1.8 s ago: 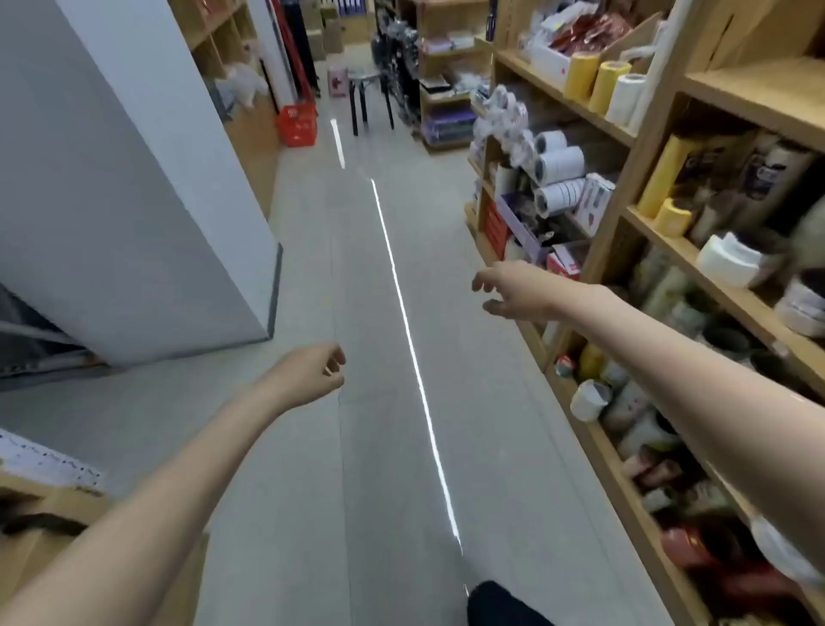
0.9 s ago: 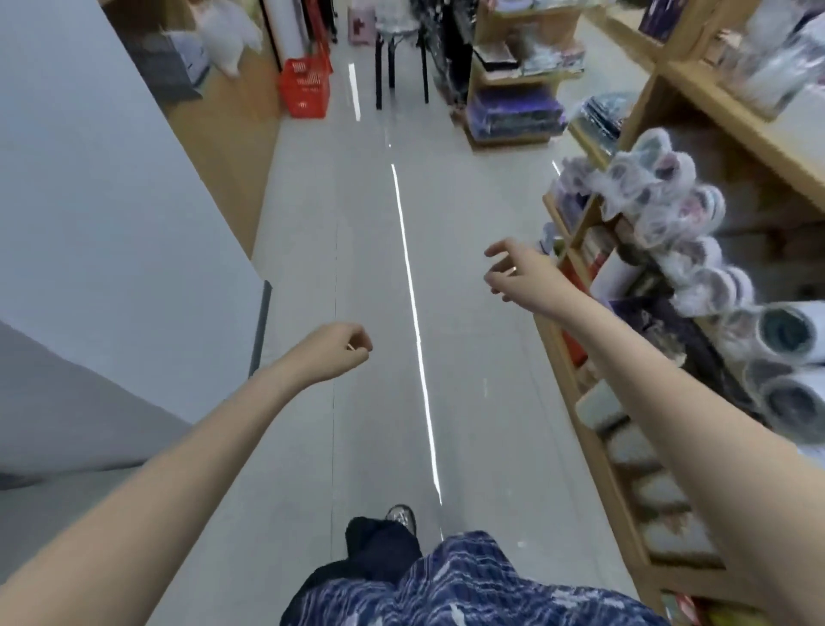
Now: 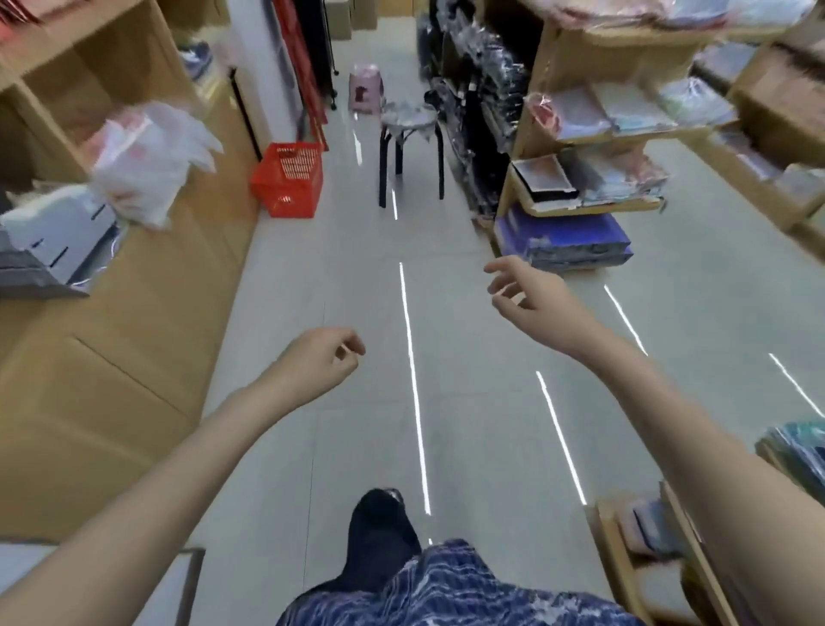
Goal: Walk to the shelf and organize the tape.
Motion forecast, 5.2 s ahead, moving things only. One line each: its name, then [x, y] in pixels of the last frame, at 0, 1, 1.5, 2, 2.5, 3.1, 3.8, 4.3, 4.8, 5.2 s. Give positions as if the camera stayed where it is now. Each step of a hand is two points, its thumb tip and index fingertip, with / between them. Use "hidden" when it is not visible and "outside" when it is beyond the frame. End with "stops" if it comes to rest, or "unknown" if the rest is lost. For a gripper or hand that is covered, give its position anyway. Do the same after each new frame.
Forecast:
left hand: [350, 356]/[362, 355] [348, 35]/[353, 39] outside outside outside outside outside outside outside outside
right hand: [494, 300]/[485, 275] [412, 16]/[410, 17] outside outside outside outside outside outside outside outside

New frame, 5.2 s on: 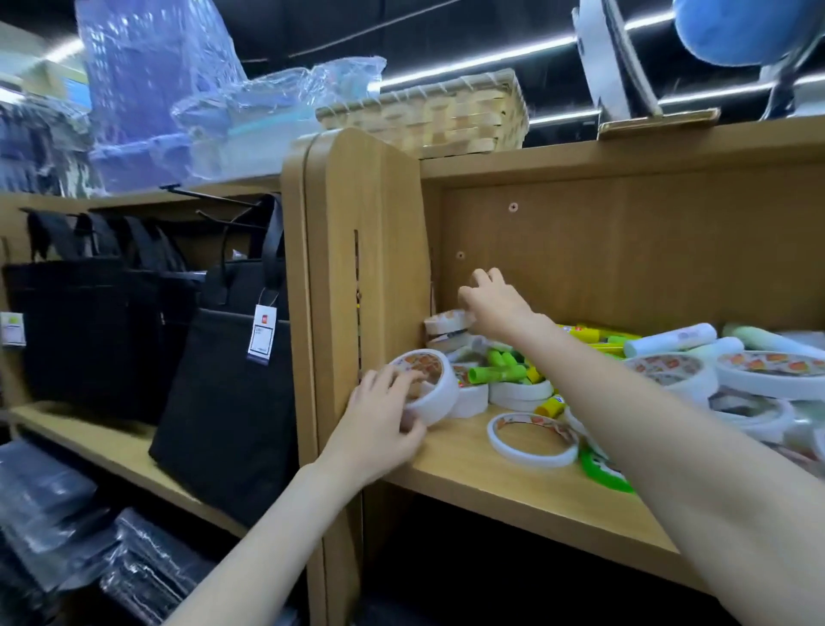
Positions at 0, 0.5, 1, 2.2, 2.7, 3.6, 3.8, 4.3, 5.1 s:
white glue sticks: [484, 343] [474, 346] hidden [484, 327] [441, 348] [470, 344] [559, 315] outside outside
bunch of green and yellow glue sticks: [503, 369] [503, 369] [503, 369] [503, 369] [522, 371] [587, 311] [768, 305] outside outside
left hand: [420, 412]/[423, 373] [454, 407]/[450, 352] [440, 392]/[442, 344] [484, 351]/[469, 313] [447, 361]/[426, 359] [482, 355]/[460, 329] [585, 322]/[553, 299] outside outside
right hand: [475, 313]/[469, 297] [493, 353]/[469, 336] [503, 345]/[503, 344] [496, 290]/[486, 292] [499, 385]/[483, 362] [570, 303]/[583, 288] [742, 285]/[758, 275] outside outside

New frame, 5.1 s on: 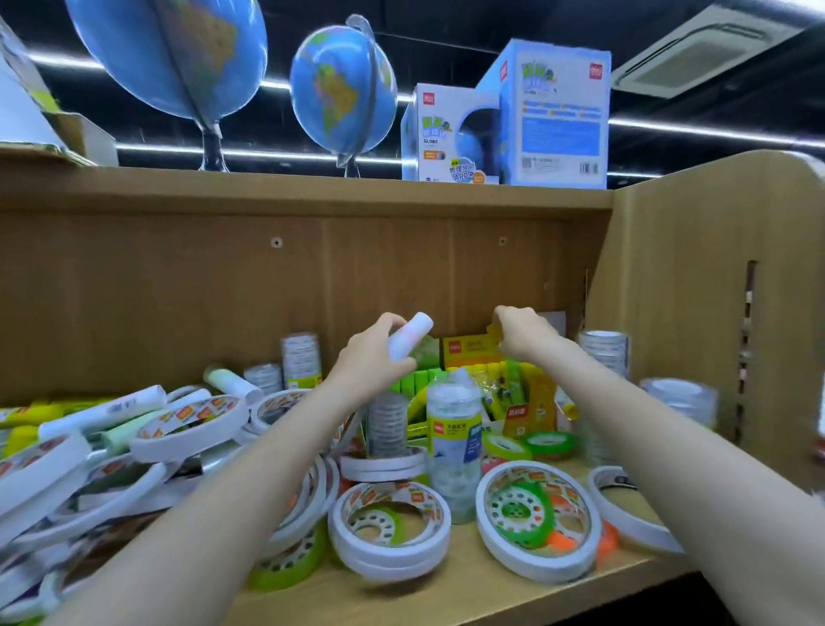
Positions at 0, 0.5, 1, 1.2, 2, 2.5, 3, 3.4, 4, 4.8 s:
white glue sticks: [409, 336] [443, 324] [490, 382] [495, 391] stops
left hand: [408, 358]/[408, 325] [449, 363]/[431, 332] [386, 357]/[387, 344] [350, 356]/[358, 346] outside outside outside outside outside outside
right hand: [505, 338]/[499, 324] [440, 329]/[430, 327] [485, 374]/[484, 346] [483, 349]/[475, 340] outside outside outside outside outside outside

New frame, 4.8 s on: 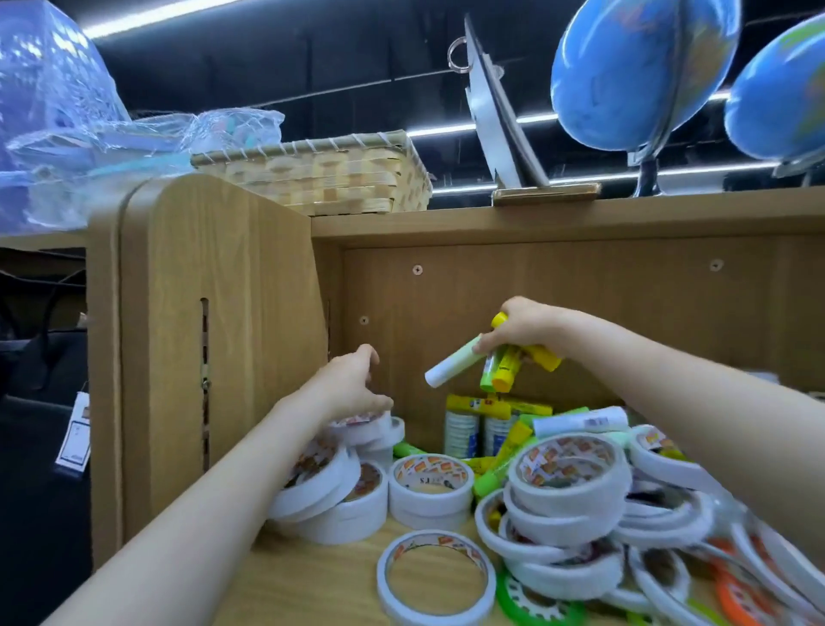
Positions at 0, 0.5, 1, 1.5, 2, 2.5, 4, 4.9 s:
bunch of yellow, green and pale glue sticks: [500, 355] outside outside outside hidden hidden hidden hidden
left hand: [394, 400]/[380, 361] outside outside outside outside outside outside outside
right hand: [472, 352]/[493, 337] outside outside outside outside outside outside outside

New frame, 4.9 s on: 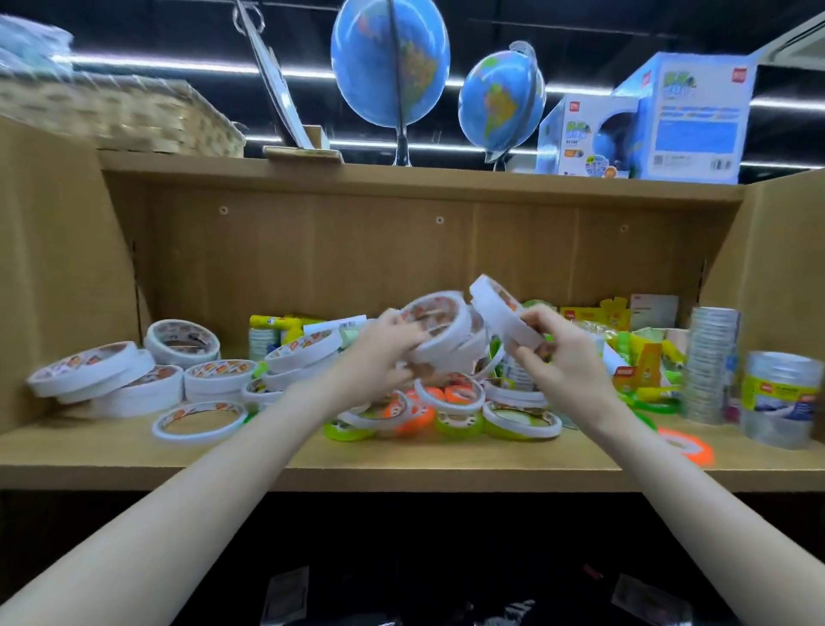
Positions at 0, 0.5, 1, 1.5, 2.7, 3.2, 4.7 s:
white tape rolls with orange-printed cores: [436, 328] [212, 270] [185, 322] [176, 321] [186, 323] [184, 324] [142, 315]
two narrow white tape rolls: [504, 314] [336, 288] [240, 294] [230, 289] [168, 288] [168, 290] [157, 291]
thin white tape ring: [200, 421] [200, 421] [200, 421] [200, 421] [200, 421] [200, 421] [200, 330]
left hand: [431, 368]/[425, 367] [208, 295]/[209, 285] [163, 344]/[188, 333] [167, 334]/[176, 311] [180, 351]/[215, 293] [161, 341]/[198, 294] [175, 349]/[178, 351]
right hand: [506, 344]/[505, 334] [340, 314]/[337, 303] [243, 305]/[237, 296] [237, 294]/[228, 289] [224, 351]/[218, 361] [219, 369]/[218, 371] [309, 305]/[301, 304]

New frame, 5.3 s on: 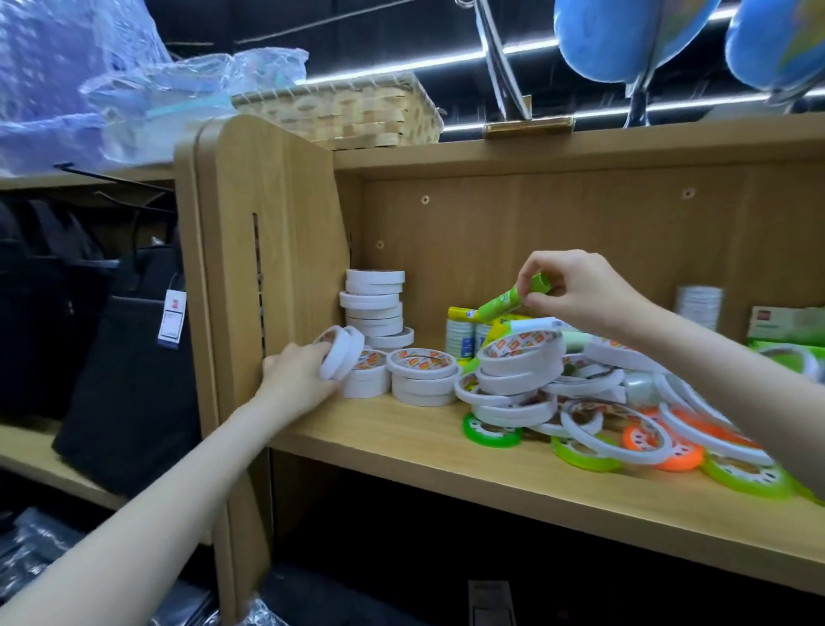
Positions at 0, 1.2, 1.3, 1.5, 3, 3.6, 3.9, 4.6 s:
short stack of white tape rolls: [423, 376] [413, 307] [387, 294] [359, 313] [341, 318] [341, 318] [341, 318] hidden
green glue stick: [508, 299] [526, 294] [514, 298] [488, 308] [403, 365] [599, 220] outside outside
yellow glue stick: hidden hidden [439, 383] [439, 383] [363, 380] [494, 299] [774, 305] outside
green and yellow glue stick pair: hidden [454, 361] [454, 361] [454, 361] [428, 375] [612, 255] outside outside
left hand: [339, 371]/[333, 349] [419, 322]/[407, 319] [392, 309]/[389, 294] [385, 351]/[386, 305] [362, 380]/[369, 376] [465, 306]/[476, 297] [695, 302]/[722, 298] [798, 337]/[818, 337]
right hand: [525, 299]/[521, 297] [541, 296]/[538, 294] [529, 300]/[526, 298] [501, 309]/[496, 307] [429, 382]/[410, 379] [598, 263]/[586, 239] outside outside

